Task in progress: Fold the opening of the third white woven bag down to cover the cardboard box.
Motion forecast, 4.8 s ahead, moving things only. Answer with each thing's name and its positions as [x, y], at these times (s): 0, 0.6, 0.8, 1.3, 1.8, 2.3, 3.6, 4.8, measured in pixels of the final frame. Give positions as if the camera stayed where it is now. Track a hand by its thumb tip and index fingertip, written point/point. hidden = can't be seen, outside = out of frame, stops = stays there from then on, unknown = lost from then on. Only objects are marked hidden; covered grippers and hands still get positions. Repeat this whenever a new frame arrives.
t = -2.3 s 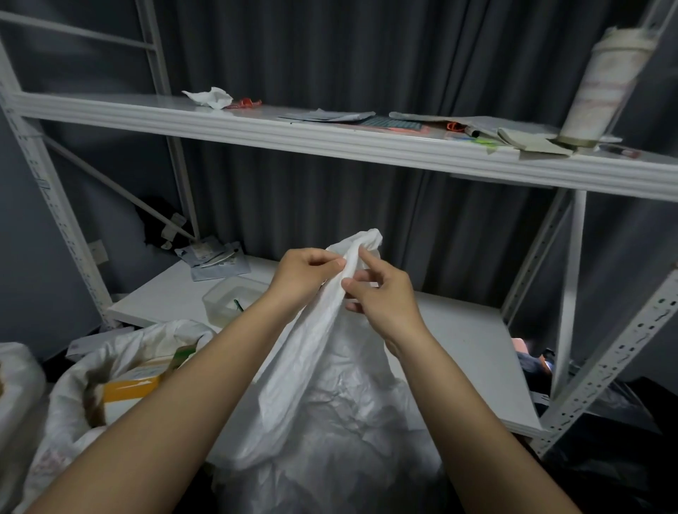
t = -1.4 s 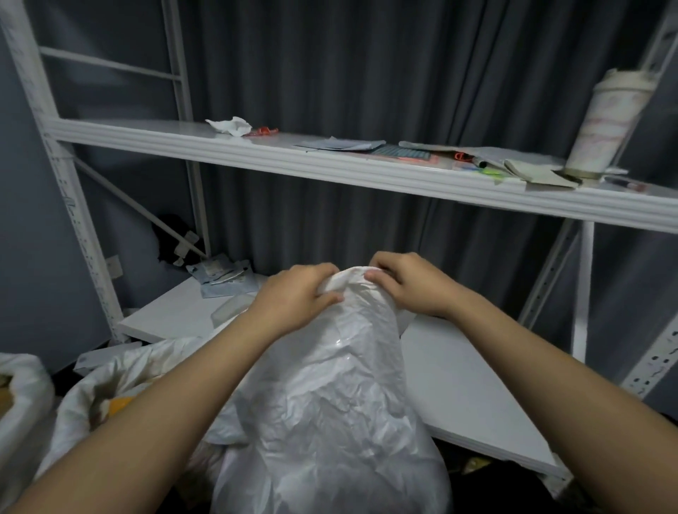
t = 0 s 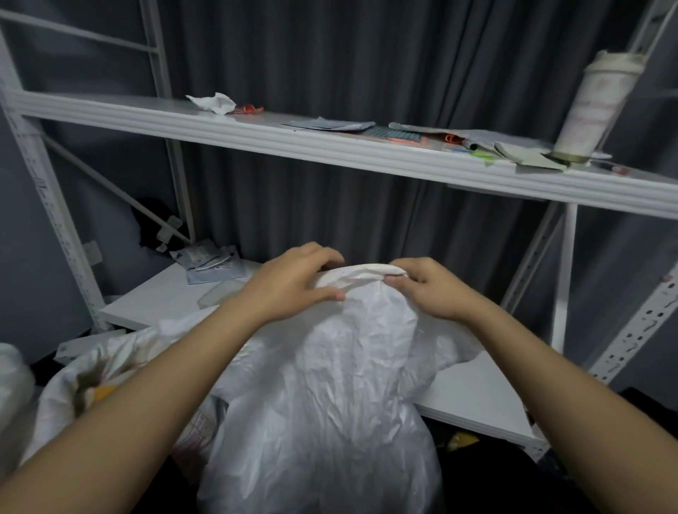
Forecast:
white woven bag: [331, 387] [331, 368] [329, 369] [330, 377] [337, 378] [340, 388] [352, 365] [343, 408]
left hand: [347, 290]/[343, 265] [358, 243]/[355, 236] [356, 259]/[339, 258] [371, 280]/[345, 264] [359, 274]/[337, 279] [368, 283]/[351, 282] [344, 253]/[336, 239] [341, 293]/[303, 272]
right hand: [385, 276]/[382, 286] [391, 252]/[376, 246] [399, 264]/[373, 232] [376, 263]/[368, 267] [391, 278]/[377, 267] [374, 281]/[370, 282] [380, 276]/[361, 252] [357, 345]/[359, 335]

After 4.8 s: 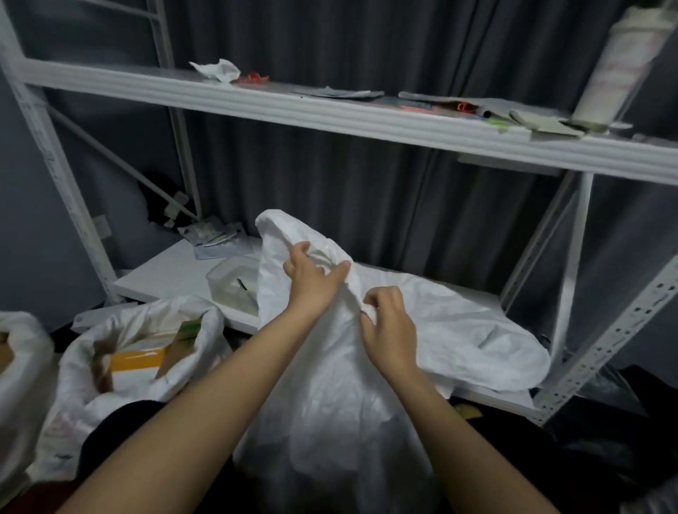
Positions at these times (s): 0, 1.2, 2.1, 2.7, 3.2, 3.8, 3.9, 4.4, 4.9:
white woven bag: [350, 371] [375, 432] [344, 423] [344, 432] [326, 428] [321, 430] [324, 430] [312, 436] [317, 435]
left hand: [348, 260]/[310, 241] [295, 358]/[313, 331] [285, 277]/[272, 288] [276, 279]/[270, 300] [237, 265]/[215, 316] [272, 277]/[242, 324] [276, 271]/[253, 305] [304, 278]/[271, 311] [338, 291]/[310, 297]
right hand: [364, 313]/[365, 303] [376, 356]/[380, 341] [278, 295]/[305, 288] [286, 327]/[291, 308] [290, 334]/[295, 319] [299, 342]/[301, 327] [305, 333]/[310, 326] [311, 322]/[331, 324] [337, 311]/[357, 334]

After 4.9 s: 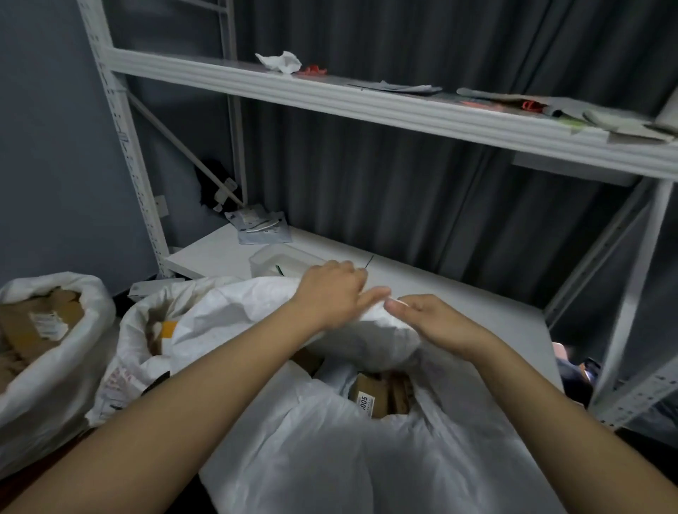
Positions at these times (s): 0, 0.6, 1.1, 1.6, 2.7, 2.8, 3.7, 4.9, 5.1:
white woven bag: [355, 419] [368, 425] [365, 429] [382, 426] [352, 365] [347, 364] [363, 374] [376, 348] [381, 355]
left hand: [386, 282]/[356, 286] [409, 286]/[377, 296] [431, 327]/[410, 324] [429, 291]/[422, 287] [394, 235]/[386, 250] [383, 241]/[382, 245] [408, 241]/[416, 253] [416, 245]/[394, 242] [428, 255]/[412, 242]
right hand: [384, 302]/[401, 326] [422, 318]/[436, 347] [451, 331]/[438, 340] [473, 339]/[459, 354] [402, 236]/[410, 239] [401, 244]/[400, 254] [402, 256]/[415, 233] [459, 270]/[430, 231] [449, 259]/[423, 232]

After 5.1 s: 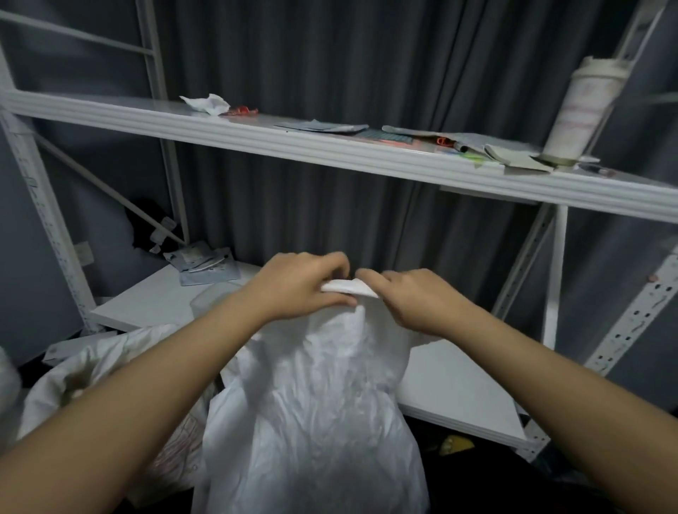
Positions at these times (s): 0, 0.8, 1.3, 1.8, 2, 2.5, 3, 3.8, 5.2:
white woven bag: [318, 403] [323, 385] [327, 388] [328, 399] [324, 405] [330, 402] [331, 411] [337, 418] [311, 442]
left hand: [355, 293]/[341, 281] [347, 278]/[342, 263] [352, 280]/[355, 271] [369, 303]/[348, 291] [357, 296]/[353, 293] [369, 298]/[353, 305] [362, 317]/[360, 304] [328, 290]/[294, 286] [277, 306]/[296, 328]
right hand: [378, 293]/[351, 268] [389, 269]/[367, 264] [381, 276]/[370, 273] [393, 294]/[383, 295] [371, 301]/[359, 283] [397, 312]/[370, 272] [364, 314]/[358, 307] [368, 326]/[358, 322] [306, 329]/[304, 324]

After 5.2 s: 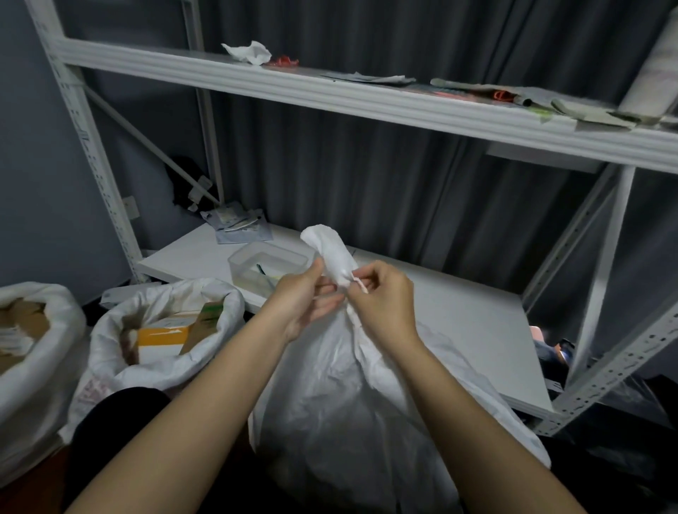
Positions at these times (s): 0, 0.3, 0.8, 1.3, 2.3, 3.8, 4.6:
white woven bag: [355, 387] [350, 389] [360, 407] [363, 422] [355, 437] [352, 401] [384, 361]
left hand: [324, 259]/[342, 281] [329, 261]/[334, 275] [309, 305]/[291, 305] [331, 284]/[302, 298] [334, 287]/[307, 308] [391, 293]/[387, 299] [408, 254]/[403, 257]
right hand: [352, 283]/[351, 278] [355, 271]/[333, 247] [336, 321]/[339, 303] [322, 328]/[324, 319] [331, 345]/[329, 328] [411, 308]/[404, 309] [455, 285]/[444, 296]

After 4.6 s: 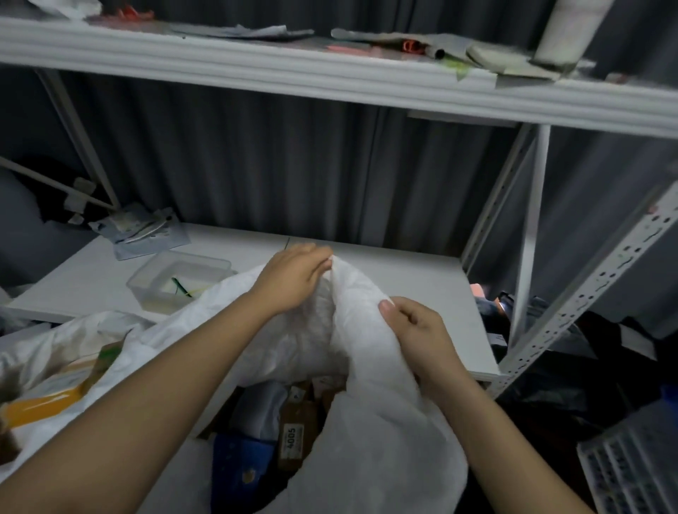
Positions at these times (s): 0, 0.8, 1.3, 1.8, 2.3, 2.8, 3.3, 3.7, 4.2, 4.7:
white woven bag: [312, 408] [306, 379] [290, 421] [279, 429] [276, 445] [273, 465] [272, 446] [269, 450] [264, 449] [264, 459]
left hand: [327, 262]/[324, 264] [336, 217]/[329, 226] [331, 232]/[341, 240] [318, 283]/[321, 287] [297, 283]/[297, 291] [315, 350]/[283, 311] [302, 329]/[287, 292] [295, 334]/[282, 305] [279, 339]/[270, 327] [282, 376]/[275, 345]
right hand: [383, 299]/[372, 313] [343, 255]/[339, 251] [329, 267]/[322, 266] [320, 304]/[319, 284] [308, 304]/[311, 294] [290, 312]/[330, 309] [315, 295]/[308, 295] [336, 316]/[304, 296] [295, 352]/[290, 304] [300, 354]/[294, 343]

